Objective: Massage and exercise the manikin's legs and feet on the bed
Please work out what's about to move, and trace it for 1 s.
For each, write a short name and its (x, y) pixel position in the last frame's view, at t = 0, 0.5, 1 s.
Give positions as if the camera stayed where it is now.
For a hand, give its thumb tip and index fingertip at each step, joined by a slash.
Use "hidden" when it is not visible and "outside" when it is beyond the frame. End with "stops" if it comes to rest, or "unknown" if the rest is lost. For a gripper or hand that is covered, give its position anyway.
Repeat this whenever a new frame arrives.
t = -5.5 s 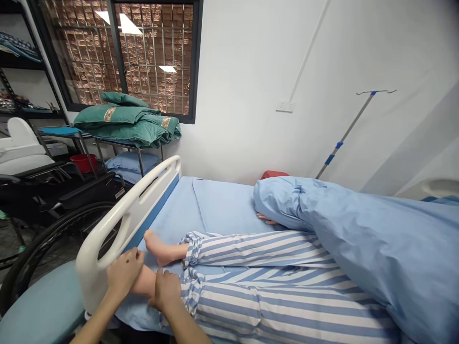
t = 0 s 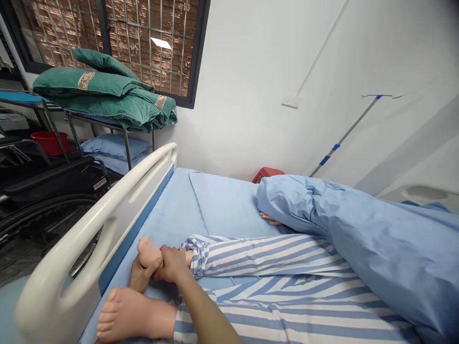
left hand: (161, 257)/(158, 253) (160, 260)/(153, 265) unknown

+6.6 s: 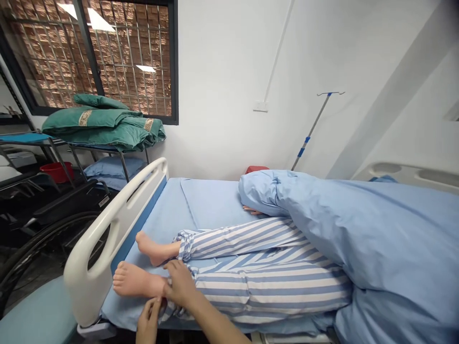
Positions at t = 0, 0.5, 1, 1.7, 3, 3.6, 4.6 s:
blue and white striped pajama pants: (255, 268) (259, 267) (263, 264) (253, 264) (245, 265) stops
left hand: (160, 299)/(161, 300) (139, 291)/(134, 297) (182, 276)/(182, 273) (184, 254)/(182, 248) (187, 264)/(187, 267) (182, 255)/(186, 245) (182, 251)/(182, 238)
right hand: (168, 284)/(164, 270) (217, 273)/(217, 273) stops

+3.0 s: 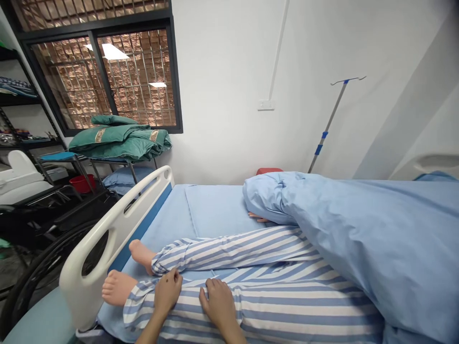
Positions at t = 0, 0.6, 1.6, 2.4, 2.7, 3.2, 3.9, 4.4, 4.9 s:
left hand: (178, 276)/(178, 279) (172, 265)/(178, 255) (175, 261)/(176, 248) (176, 258)/(178, 250) (173, 259)/(176, 249) (176, 245)/(179, 244) (179, 245)/(180, 245) (184, 235)/(186, 237) (189, 237)/(192, 241)
right hand: (206, 288)/(207, 290) (205, 288)/(206, 291) (206, 289)/(207, 291) (168, 244)/(169, 249) (173, 241)/(174, 248) (178, 235)/(179, 244) (182, 236)/(183, 243) (189, 230)/(190, 239) (193, 227)/(194, 236)

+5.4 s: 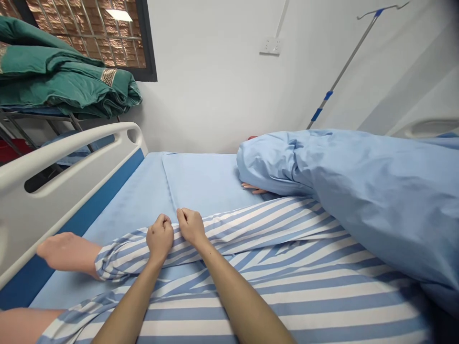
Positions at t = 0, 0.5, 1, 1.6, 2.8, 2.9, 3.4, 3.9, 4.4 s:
left hand: (165, 225)/(170, 227) (181, 202)/(183, 214) (186, 209)/(189, 220) (192, 211)/(191, 222) (213, 205)/(213, 215) (214, 205)/(214, 216) (226, 197)/(228, 206) (227, 204)/(229, 211) (231, 205)/(231, 215)
right hand: (180, 210)/(182, 224) (190, 203)/(189, 217) (191, 202)/(191, 216) (206, 200)/(207, 215) (221, 198)/(220, 209) (223, 197)/(222, 210) (233, 192)/(233, 205) (233, 192)/(234, 206) (243, 194)/(246, 207)

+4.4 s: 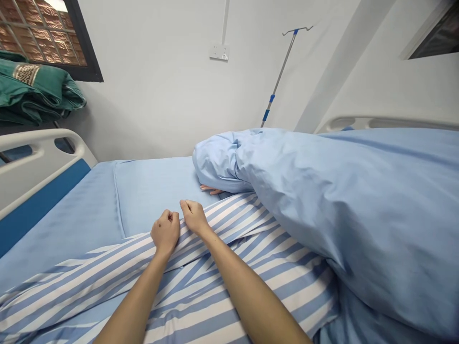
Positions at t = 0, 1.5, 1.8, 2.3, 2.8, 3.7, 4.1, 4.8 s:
left hand: (174, 215)/(175, 225) (194, 200)/(195, 209) (202, 189)/(204, 197) (205, 196)/(208, 206) (212, 197)/(214, 207) (224, 192)/(224, 196) (223, 191)/(228, 197) (73, 252)/(66, 272)
right hand: (182, 202)/(186, 215) (202, 191)/(204, 204) (208, 187)/(208, 199) (209, 186)/(211, 196) (219, 185)/(220, 197) (225, 180)/(221, 187) (234, 181)/(230, 191) (229, 183)/(228, 194)

